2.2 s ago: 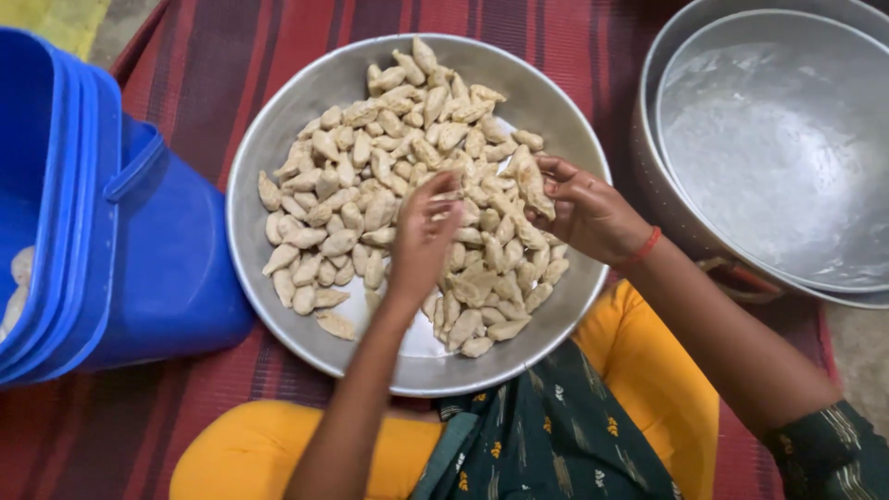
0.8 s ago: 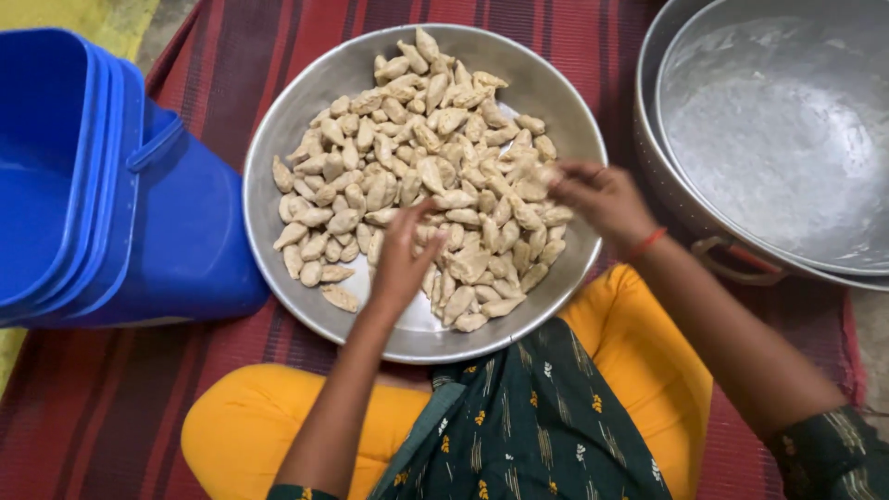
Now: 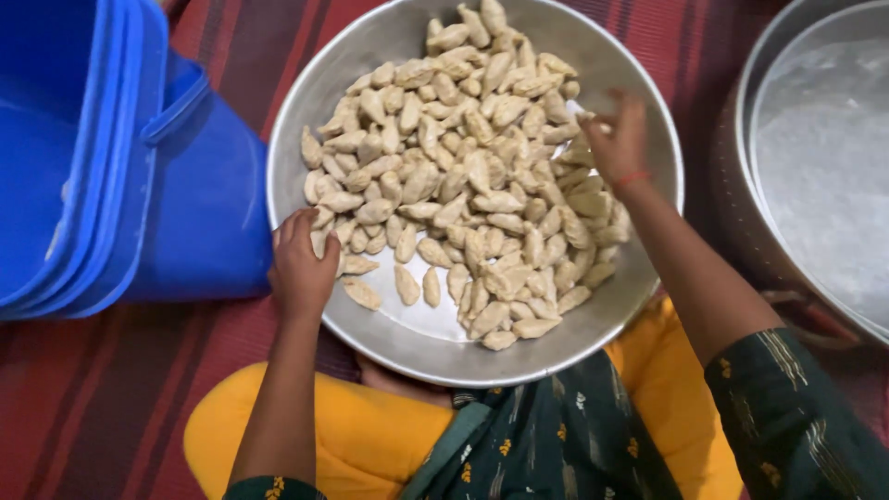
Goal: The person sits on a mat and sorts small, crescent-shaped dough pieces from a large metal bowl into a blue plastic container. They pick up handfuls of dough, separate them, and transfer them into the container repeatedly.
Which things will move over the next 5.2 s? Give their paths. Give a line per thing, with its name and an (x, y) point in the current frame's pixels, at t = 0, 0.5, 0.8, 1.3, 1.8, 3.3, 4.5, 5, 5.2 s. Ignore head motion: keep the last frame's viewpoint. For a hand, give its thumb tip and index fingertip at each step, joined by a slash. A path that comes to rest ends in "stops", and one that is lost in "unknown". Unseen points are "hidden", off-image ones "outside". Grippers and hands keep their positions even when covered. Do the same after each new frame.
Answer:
left hand: (331, 234)/(314, 211) (325, 237)/(313, 215) (329, 241)/(316, 218) (323, 242)/(316, 219) (373, 217)/(365, 176) (340, 207)/(328, 179) (338, 200)/(347, 191) stops
right hand: (584, 127)/(601, 102) (413, 296)/(406, 252) (422, 209)/(424, 204) (392, 301)/(361, 259) (438, 255)/(423, 207) (396, 133)/(406, 134) (411, 119)/(413, 90) (415, 227)/(401, 193) (424, 238)/(419, 213)

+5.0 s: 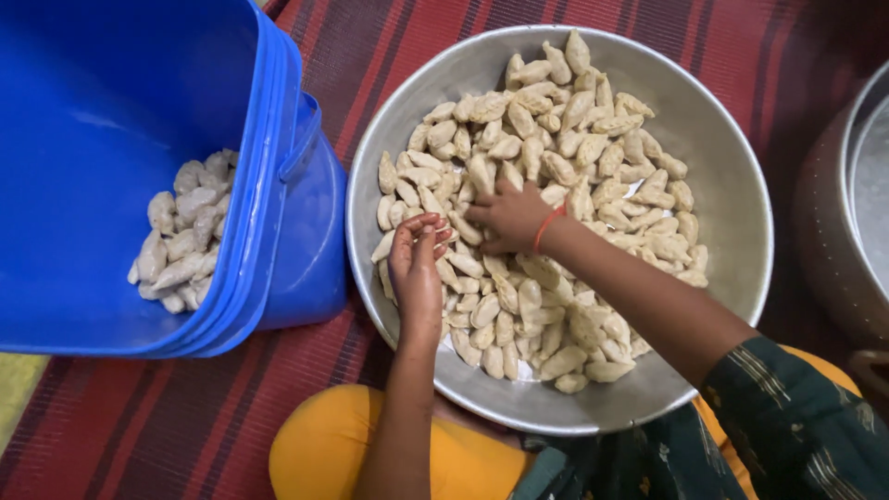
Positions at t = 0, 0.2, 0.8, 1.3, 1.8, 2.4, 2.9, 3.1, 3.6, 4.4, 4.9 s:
handful of crescent dough pieces: hidden hidden hidden hidden hidden hidden (498, 254) (465, 285) (448, 294) stops
left hand: (428, 227)/(437, 219) (423, 228)/(432, 219) (441, 232)/(447, 225) (447, 234)/(452, 225) (453, 234)/(456, 225) (511, 317)/(517, 291) (490, 265)/(496, 253) (458, 285)/(462, 276) (448, 287)/(439, 268) (454, 288)/(454, 270) (434, 275)/(460, 265)
right hand: (486, 253)/(472, 218) (496, 265)/(490, 239) (476, 274)/(489, 231) (516, 298)/(527, 275) (625, 256)/(615, 256) (575, 316)/(565, 297) (621, 296)/(619, 278) (610, 288)/(609, 278) (525, 319)/(523, 301) (582, 257)/(580, 261) (509, 272)/(490, 275)

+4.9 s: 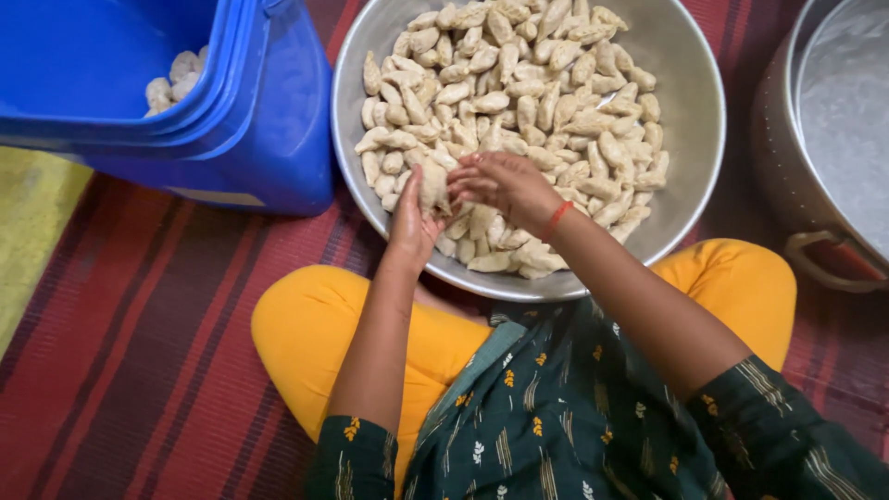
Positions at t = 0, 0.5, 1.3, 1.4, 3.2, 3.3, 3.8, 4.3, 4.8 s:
handful of crescent dough pieces: (432, 185) (412, 186) (407, 184) (409, 185) hidden hidden hidden hidden hidden
left hand: (414, 167)/(439, 164) (387, 169)/(414, 163) (377, 170)/(410, 158) (377, 170)/(410, 155) (343, 42)/(324, 7) (401, 99)/(392, 65) (432, 214)/(442, 184) (418, 203)/(420, 192) (420, 210)/(419, 194)
right hand: (480, 157)/(465, 165) (483, 241)/(455, 209) (556, 153)/(526, 139) (570, 151)/(534, 140) (510, 206)/(506, 198) (479, 230)/(470, 212) (464, 242)/(448, 225) (464, 231)/(456, 212) (466, 224)/(460, 207)

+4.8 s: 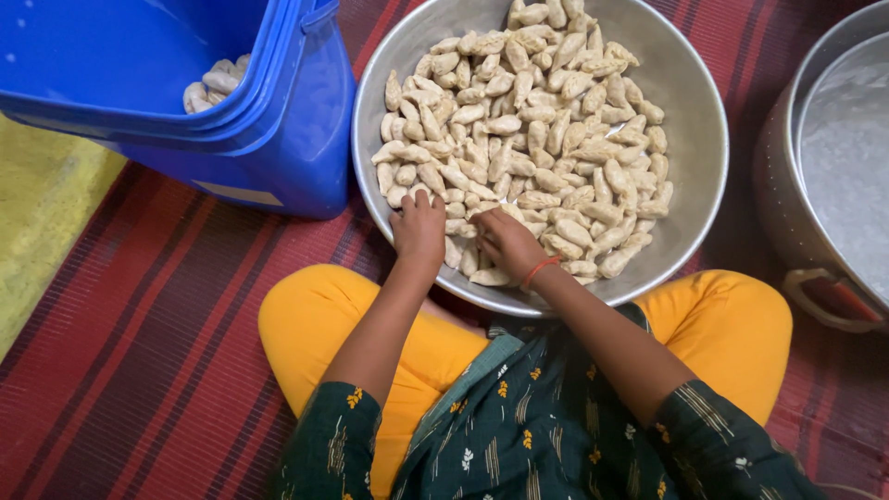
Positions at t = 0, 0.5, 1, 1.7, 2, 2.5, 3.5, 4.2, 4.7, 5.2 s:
handful of crescent dough pieces: hidden (455, 212) (463, 198) (446, 198) (457, 190) (463, 192) (464, 194) (475, 190) (410, 177) (412, 175)
left hand: (434, 223)/(435, 207) (460, 198)/(454, 178) (456, 182)/(463, 164) (434, 175)/(448, 163) (447, 185)/(453, 159) (440, 178)/(457, 162) (414, 168)/(460, 156) (479, 190)/(474, 171) (388, 160)/(401, 147) (392, 159)/(402, 147)
right hand: (478, 240)/(474, 223) (526, 198)/(528, 188) (509, 189)/(514, 187) (508, 194)/(512, 169) (503, 196)/(510, 174) (470, 201)/(478, 180) (489, 205)/(497, 170) (493, 200)/(493, 181) (490, 218)/(491, 198) (519, 208)/(515, 196)

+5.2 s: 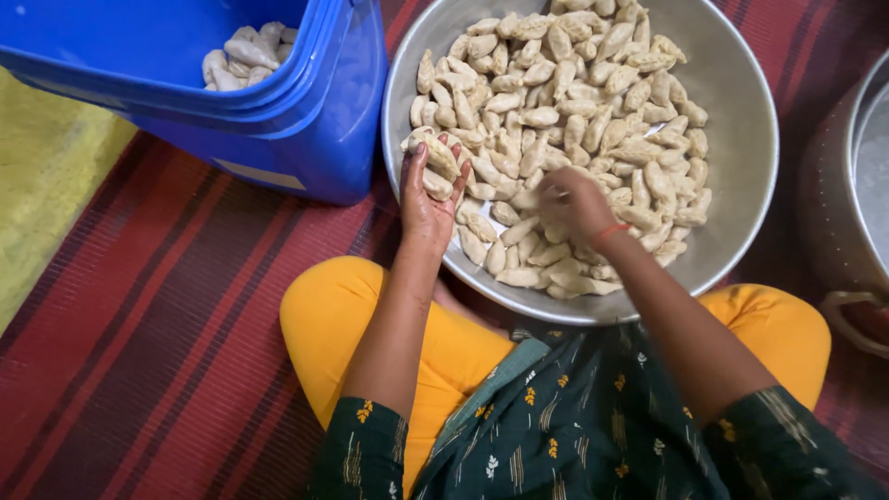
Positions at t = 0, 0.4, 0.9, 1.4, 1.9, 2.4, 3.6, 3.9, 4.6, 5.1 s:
handful of crescent dough pieces: (438, 167) (471, 179) (460, 151) hidden hidden hidden hidden hidden hidden hidden
flattened dough lump: hidden hidden hidden hidden hidden hidden hidden hidden (475, 228) (588, 181)
left hand: (420, 149)/(428, 136) (438, 161)/(476, 146) (461, 143)/(452, 119) outside (394, 158)/(394, 107) (392, 158)/(393, 103) (390, 150)/(395, 103) stops
right hand: (544, 206)/(541, 194) (554, 172)/(559, 159) (541, 200)/(549, 185) (532, 201)/(538, 188) (455, 174)/(454, 150) (424, 209)/(442, 202) (514, 256)/(496, 232) (541, 174)/(533, 168) (473, 234)/(474, 216) (585, 200)/(590, 165)

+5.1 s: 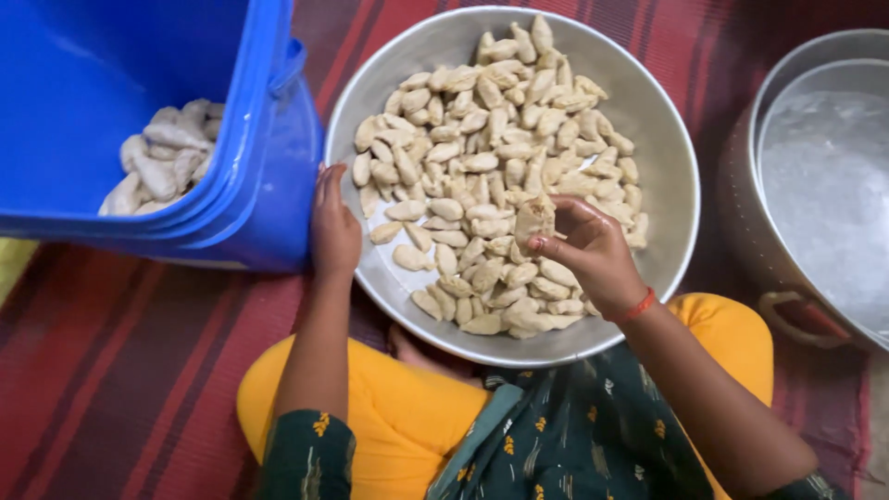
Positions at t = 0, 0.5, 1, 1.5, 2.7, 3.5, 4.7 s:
flattened dough lump: (535, 222) (600, 223) (631, 204) (807, 118) hidden hidden hidden
left hand: (338, 210)/(342, 168) (361, 218)/(355, 189) (366, 224)/(356, 197) (349, 227)/(341, 206) (373, 214)/(369, 195) (368, 215)/(369, 206) (362, 221)/(370, 204)
right hand: (536, 241)/(534, 206) (600, 240)/(617, 215) (639, 218)/(642, 194) (803, 123)/(811, 111) (472, 210)/(492, 161) (520, 194)/(511, 183) (461, 185)/(456, 171)

